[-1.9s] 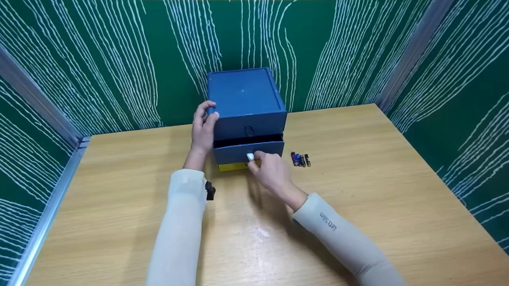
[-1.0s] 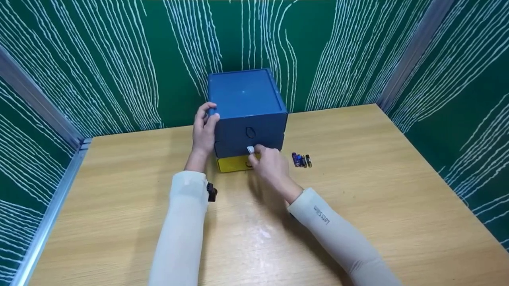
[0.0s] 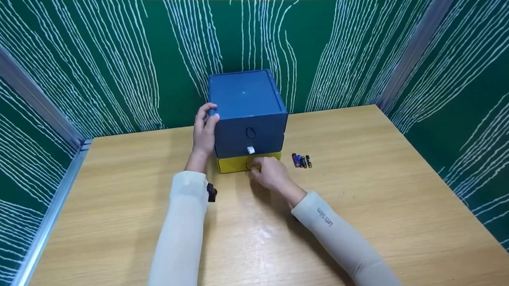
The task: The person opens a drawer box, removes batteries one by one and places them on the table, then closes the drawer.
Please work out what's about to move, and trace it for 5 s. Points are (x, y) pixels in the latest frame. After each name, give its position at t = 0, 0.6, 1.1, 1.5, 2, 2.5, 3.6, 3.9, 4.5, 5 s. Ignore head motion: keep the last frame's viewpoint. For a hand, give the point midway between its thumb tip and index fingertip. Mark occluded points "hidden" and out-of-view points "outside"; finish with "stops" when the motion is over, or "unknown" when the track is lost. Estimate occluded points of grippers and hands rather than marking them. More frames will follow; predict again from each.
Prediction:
yellow drawer: (248, 163) (248, 163) (248, 163) (248, 163) (248, 162) (249, 162) (251, 172) (252, 175) (253, 179) (253, 181)
right hand: (261, 167) (260, 168) (261, 168) (262, 167) (262, 166) (263, 168) (266, 187) (266, 193) (269, 200) (271, 205)

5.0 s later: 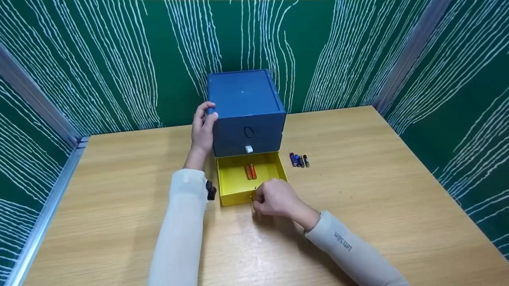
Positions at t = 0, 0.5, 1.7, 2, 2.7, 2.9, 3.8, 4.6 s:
right hand: (268, 203) (268, 206) (264, 180) (263, 175) stops

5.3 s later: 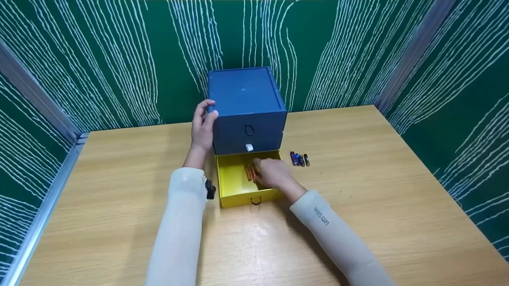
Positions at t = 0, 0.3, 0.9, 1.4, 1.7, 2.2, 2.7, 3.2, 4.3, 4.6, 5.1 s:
red battery: (254, 172) (252, 170) (251, 169) (251, 170) (250, 171) (255, 170) (263, 167) (273, 165) (289, 160) stops
right hand: (264, 170) (262, 168) (261, 170) (259, 171) (260, 173) (264, 171) (272, 168) (281, 166) (297, 161) (300, 159) (299, 157)

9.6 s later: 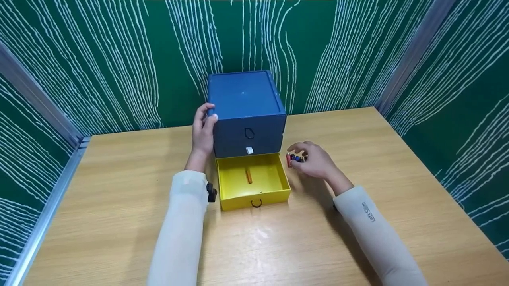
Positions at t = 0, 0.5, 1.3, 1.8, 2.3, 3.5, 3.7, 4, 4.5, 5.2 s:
right hand: (300, 156) (298, 159) (297, 162) (294, 163) (291, 163) (283, 162) (281, 162) (277, 163) (270, 166) (264, 168)

